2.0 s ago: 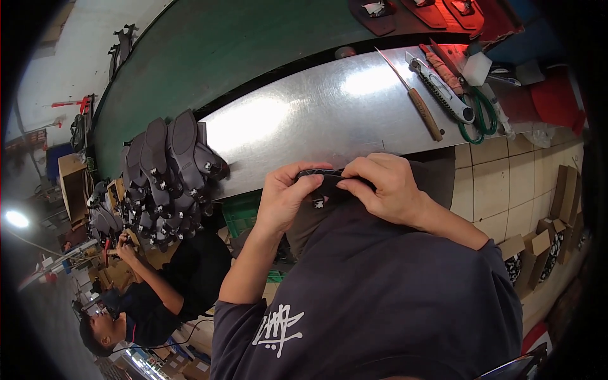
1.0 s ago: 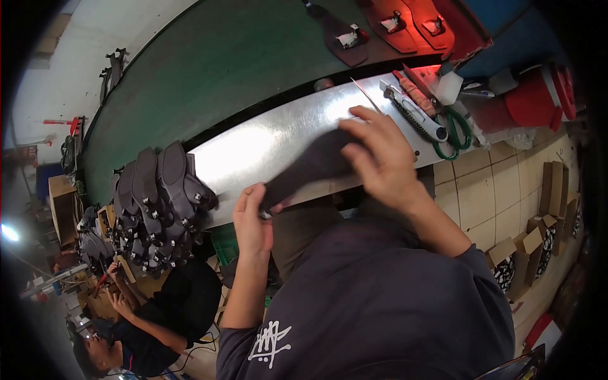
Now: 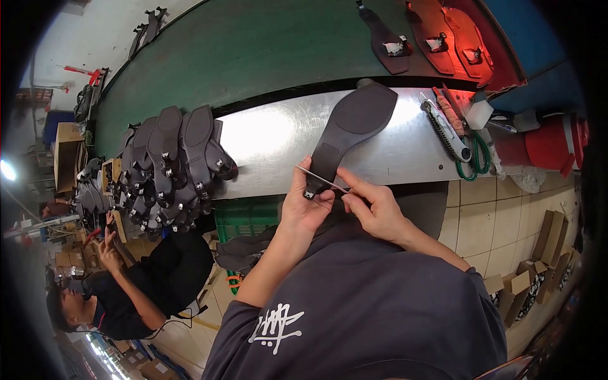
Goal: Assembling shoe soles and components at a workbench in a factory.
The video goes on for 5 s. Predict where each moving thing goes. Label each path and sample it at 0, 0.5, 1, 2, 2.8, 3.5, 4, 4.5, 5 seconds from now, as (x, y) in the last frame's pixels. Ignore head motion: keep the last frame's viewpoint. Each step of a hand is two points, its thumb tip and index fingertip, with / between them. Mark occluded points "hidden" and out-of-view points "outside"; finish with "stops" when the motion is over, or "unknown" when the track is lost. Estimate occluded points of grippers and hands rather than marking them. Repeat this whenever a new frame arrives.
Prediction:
black heeled shoe sole: (344, 135) (344, 133) (346, 138) (354, 143) (302, 116) (335, 131) (344, 126) (121, 151) (134, 151)
wooden-handled awl: (344, 191) (341, 196) (350, 178) (337, 198) (337, 190) (351, 171) (343, 170) (413, 128) (412, 127)
left hand: (307, 157)/(314, 162) (309, 158)/(322, 165) (302, 157)/(315, 162) (262, 156)/(303, 164) (272, 144)/(314, 154) (319, 153)/(335, 160) (322, 155)/(334, 151) (106, 187)/(111, 180) unknown
right hand: (349, 198)/(339, 169) (347, 201)/(337, 172) (355, 186)/(341, 167) (341, 211)/(337, 202) (344, 198)/(347, 197) (341, 193)/(338, 163) (333, 181)/(328, 156) (417, 140)/(411, 122) (411, 142)/(410, 117)

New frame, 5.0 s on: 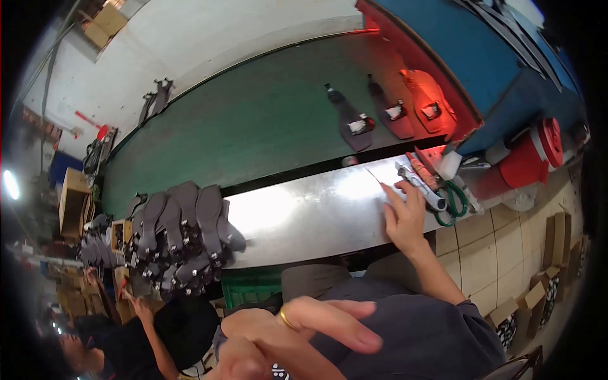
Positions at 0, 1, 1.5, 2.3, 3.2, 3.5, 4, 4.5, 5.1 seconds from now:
black heeled shoe sole: (350, 120) (350, 120) (342, 116) (354, 104) (339, 234) (341, 242) (339, 243) stops
left hand: outside/(229, 346) outside/(367, 187) (362, 122)/(342, 119) (350, 124)/(344, 112) (307, 243)/(305, 222) (302, 240)/(308, 227) (305, 243)/(309, 223) (313, 249)/(315, 227) (316, 253)/(314, 231)
right hand: (390, 205)/(386, 185) (370, 222)/(363, 213) (369, 225)/(365, 215) (367, 228)/(363, 221) (356, 260)/(358, 243) (354, 257)/(345, 229) (354, 257)/(346, 234) stops

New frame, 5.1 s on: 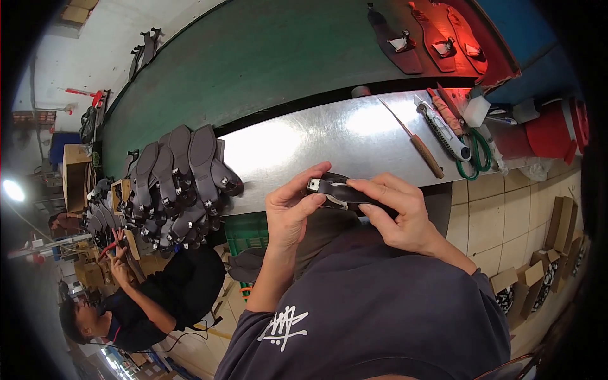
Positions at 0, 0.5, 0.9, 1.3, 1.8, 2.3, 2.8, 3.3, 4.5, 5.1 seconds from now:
black heeled shoe sole: (348, 194) (348, 197) (347, 201) (346, 203) (346, 199) (344, 196) (343, 201) (345, 200) (344, 210) (343, 221)
left hand: (321, 198)/(319, 172) (322, 205)/(317, 176) (321, 211)/(321, 185) (314, 214)/(323, 191) (321, 209)/(328, 188) (322, 196)/(333, 174) (331, 199)/(335, 177) (330, 196)/(336, 176) (336, 200)/(347, 195) (336, 211)/(341, 211)
right hand: (367, 207)/(356, 183) (367, 208)/(353, 184) (360, 214)/(353, 190) (360, 215)/(353, 192) (358, 211)/(351, 188) (358, 204)/(353, 197) (357, 222)/(353, 208) (355, 216)/(354, 207) (357, 210)/(366, 205) (354, 217)/(356, 213)

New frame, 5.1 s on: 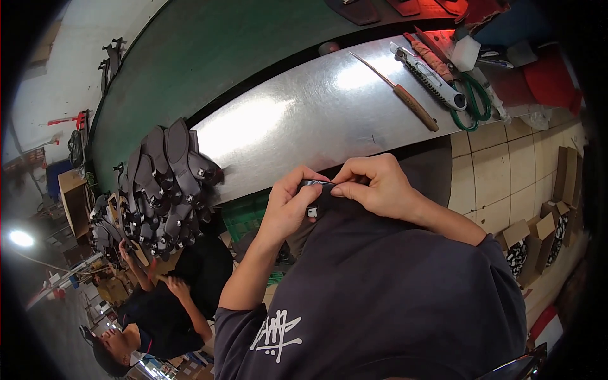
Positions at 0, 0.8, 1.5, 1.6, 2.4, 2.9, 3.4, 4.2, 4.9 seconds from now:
black heeled shoe sole: (327, 195) (288, 121) (316, 110) (317, 116) (324, 126) (315, 124) (256, 113) (281, 119) (312, 118)
wooden-handled awl: (395, 88) (373, 116) (331, 172) (331, 169) (330, 174) (318, 184) (322, 168) (320, 200) (329, 166)
left hand: (318, 186)/(324, 184) (263, 161)/(273, 153) (285, 148)/(297, 149) (284, 149)/(296, 150) (232, 162)/(280, 156) (237, 152)/(280, 152) (254, 142)/(288, 146) (256, 135)/(294, 143) (302, 151)/(317, 148)
right hand: (338, 190)/(340, 184) (377, 126)/(366, 111) (335, 173)/(317, 149) (335, 169)/(318, 151) (329, 174)/(311, 164) (329, 192)/(321, 186) (328, 171)/(330, 170) (328, 203)/(331, 200) (314, 171)/(298, 150)

